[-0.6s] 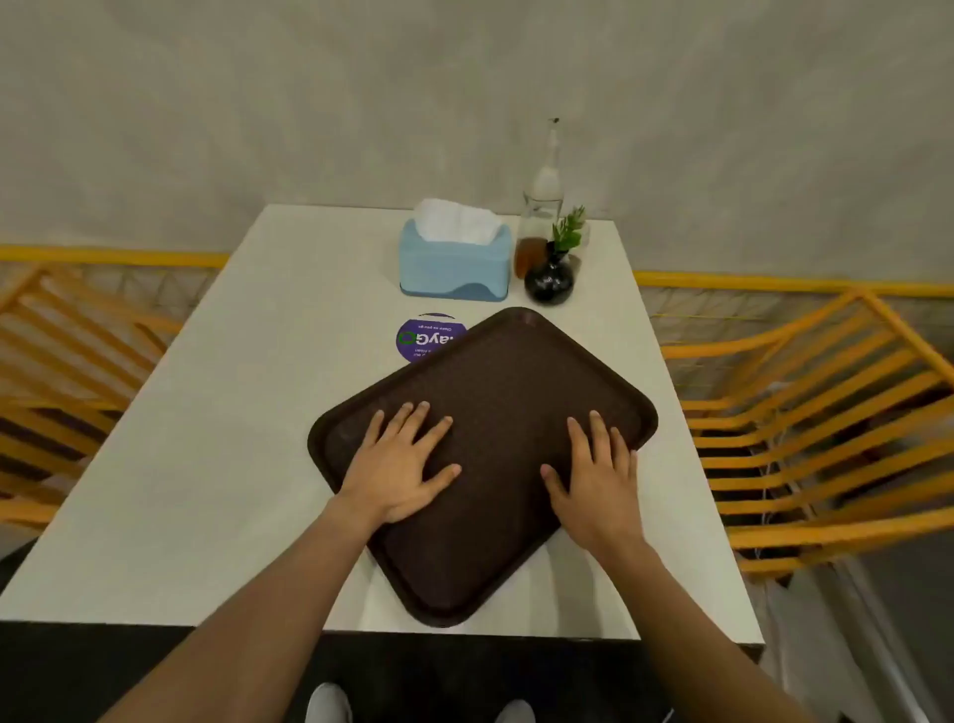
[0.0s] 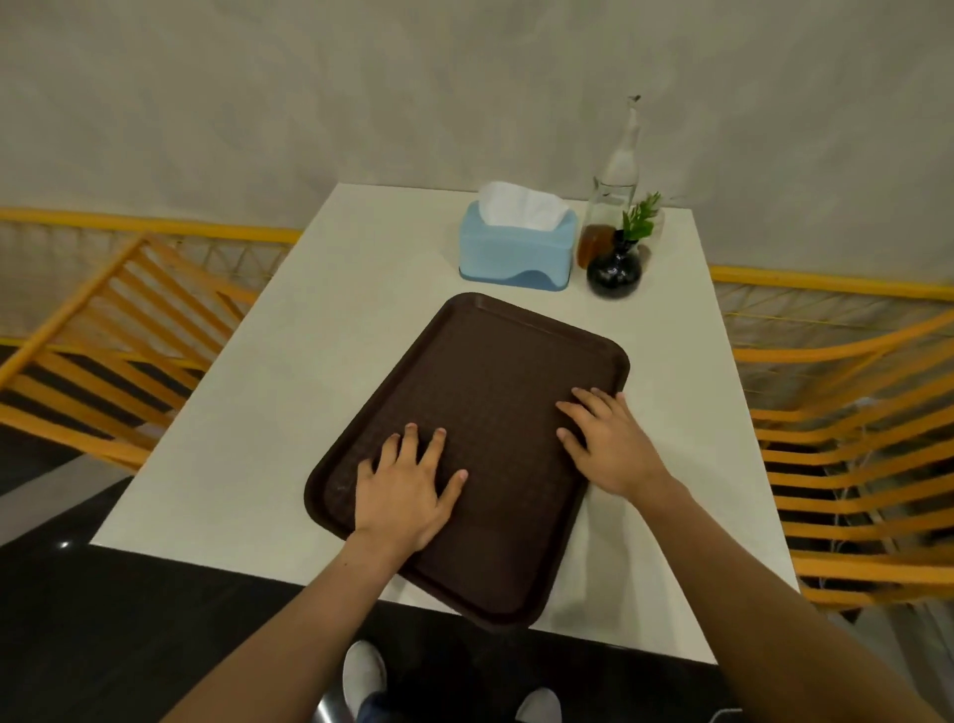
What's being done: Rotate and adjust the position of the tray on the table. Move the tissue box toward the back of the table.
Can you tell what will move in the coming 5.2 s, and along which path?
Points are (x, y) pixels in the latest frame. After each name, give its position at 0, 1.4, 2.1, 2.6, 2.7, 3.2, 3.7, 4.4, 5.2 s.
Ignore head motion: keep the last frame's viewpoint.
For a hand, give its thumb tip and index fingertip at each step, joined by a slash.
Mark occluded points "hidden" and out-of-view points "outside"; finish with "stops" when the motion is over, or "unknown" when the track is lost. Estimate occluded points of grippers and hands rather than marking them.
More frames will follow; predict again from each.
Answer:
dark brown plastic tray: (474, 447) (364, 431) (327, 403) (331, 389) (331, 387) (331, 390) (330, 391) (327, 364) (327, 364)
left hand: (464, 469)/(439, 426) (232, 435)/(236, 394) (196, 400)/(201, 369) (208, 389)/(212, 354) (210, 387)/(212, 353) (209, 394)/(211, 357) (209, 390)/(211, 354) (244, 366)/(238, 319) (475, 258)/(438, 215)
right hand: (562, 428)/(563, 404) (445, 410)/(466, 385) (400, 383)/(425, 353) (382, 405)/(422, 374) (383, 403)/(422, 372) (384, 408)/(424, 377) (383, 407)/(424, 377) (396, 394)/(444, 373) (522, 268)/(558, 231)

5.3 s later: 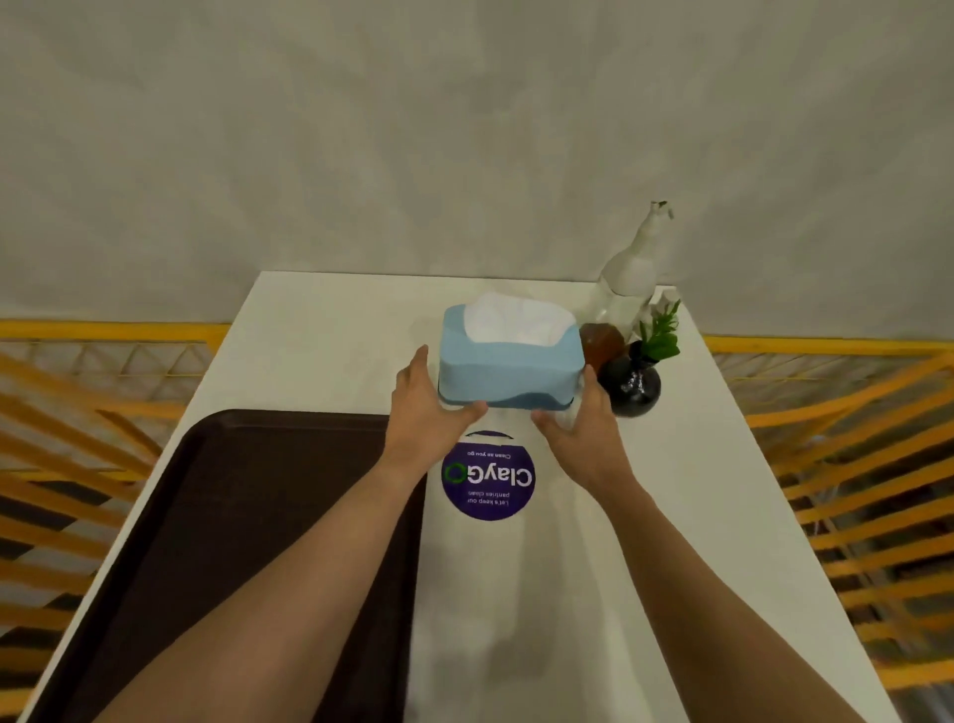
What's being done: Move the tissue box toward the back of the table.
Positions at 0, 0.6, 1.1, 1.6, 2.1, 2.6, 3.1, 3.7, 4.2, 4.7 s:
light blue tissue box: (510, 358) (512, 356) (497, 342) (364, 305) (269, 303) (281, 315) (299, 287) (307, 273) stops
left hand: (487, 406)/(424, 346) (482, 390)/(450, 357) (461, 377)/(436, 341) (318, 342)/(292, 306) (215, 341)/(198, 306) (234, 342)/(217, 314) (246, 320)/(239, 302) (255, 306)/(249, 299) stops
right hand: (532, 409)/(576, 363) (542, 404)/(576, 363) (530, 392)/(560, 357) (395, 349)/(435, 315) (295, 341)/(344, 312) (300, 345)/(343, 322) (322, 326)/(349, 305) (335, 309)/(362, 295) (341, 309)/(358, 299) (339, 308)/(356, 302)

